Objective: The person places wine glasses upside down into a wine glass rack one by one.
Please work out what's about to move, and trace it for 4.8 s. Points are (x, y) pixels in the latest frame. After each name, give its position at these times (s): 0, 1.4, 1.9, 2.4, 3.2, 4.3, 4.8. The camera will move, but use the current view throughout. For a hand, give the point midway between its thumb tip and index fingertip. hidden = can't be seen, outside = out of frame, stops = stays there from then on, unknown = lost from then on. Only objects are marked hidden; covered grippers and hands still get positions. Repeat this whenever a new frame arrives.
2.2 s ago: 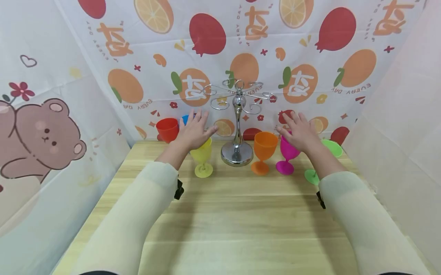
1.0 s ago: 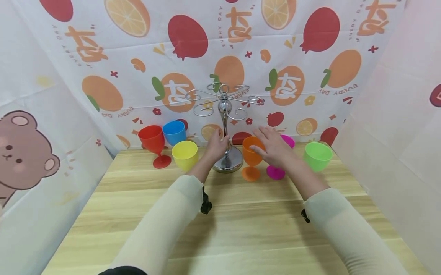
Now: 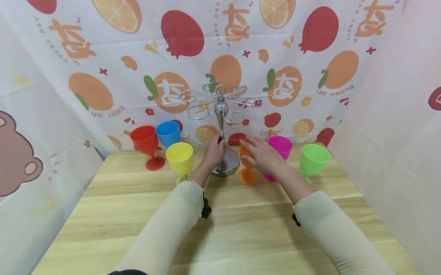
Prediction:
chrome wine glass rack: (222, 129) (221, 140) stops
left hand: (213, 139) (213, 152) (213, 152) (213, 154) (213, 155) (212, 156) (201, 152)
right hand: (229, 151) (231, 153) (231, 154) (231, 153) (244, 147) (248, 146) (250, 146)

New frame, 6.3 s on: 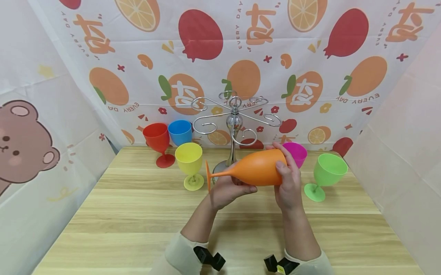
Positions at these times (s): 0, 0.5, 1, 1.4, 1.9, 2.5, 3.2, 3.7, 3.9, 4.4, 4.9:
orange plastic wine glass: (252, 169) (251, 168) (250, 165) (253, 166) (254, 166) (259, 163) (260, 162) (260, 160) (260, 160) (260, 157) (257, 154)
left hand: (247, 177) (243, 175) (235, 168) (229, 162) (228, 158) (231, 160) (237, 165) (241, 170) (242, 170) (241, 166) (237, 159)
right hand: (264, 152) (264, 155) (256, 164) (249, 172) (247, 171) (250, 168) (252, 167) (253, 165) (252, 165) (257, 160) (255, 156)

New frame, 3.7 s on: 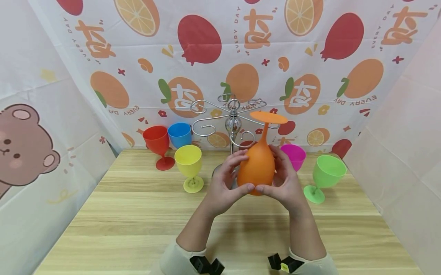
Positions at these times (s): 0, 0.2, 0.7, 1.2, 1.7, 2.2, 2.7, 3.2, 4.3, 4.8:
orange plastic wine glass: (258, 161) (258, 161) (258, 158) (255, 155) (248, 152) (240, 154) (238, 157) (237, 159) (240, 158) (241, 157)
left hand: (240, 171) (241, 171) (240, 167) (236, 160) (227, 156) (223, 154) (221, 156) (221, 159) (226, 162) (227, 160)
right hand: (251, 166) (251, 166) (255, 161) (253, 157) (247, 158) (239, 162) (235, 164) stops

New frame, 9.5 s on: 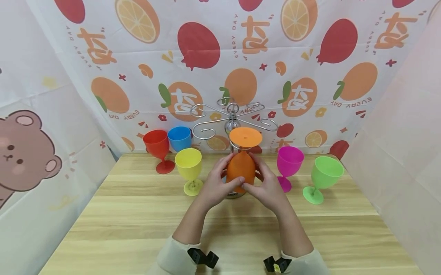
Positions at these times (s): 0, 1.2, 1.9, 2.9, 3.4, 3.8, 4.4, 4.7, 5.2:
orange plastic wine glass: (242, 166) (241, 165) (242, 169) (242, 168) (241, 168) (241, 169) (240, 175) stops
left hand: (229, 165) (222, 158) (216, 141) (223, 150) (222, 152) (222, 152) (222, 157) stops
right hand: (233, 168) (231, 168) (233, 170) (234, 170) (234, 167) (233, 163) (231, 154) (229, 151) (229, 149)

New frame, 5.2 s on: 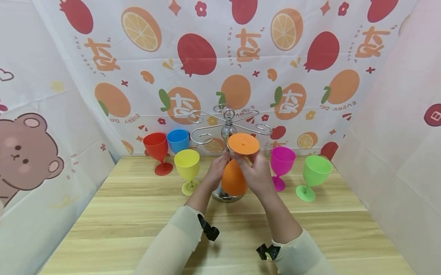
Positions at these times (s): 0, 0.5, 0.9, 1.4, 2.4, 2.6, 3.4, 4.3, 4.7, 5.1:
orange plastic wine glass: (236, 170) (238, 171) (242, 171) (247, 168) (255, 162) (256, 160) (255, 154) stops
left hand: (219, 156) (219, 158) (219, 159) (219, 160) (221, 163) (220, 163) (217, 166) stops
right hand: (226, 147) (229, 149) (236, 149) (243, 146) (254, 139) (256, 137) (256, 131) (256, 131) (254, 134) (248, 140)

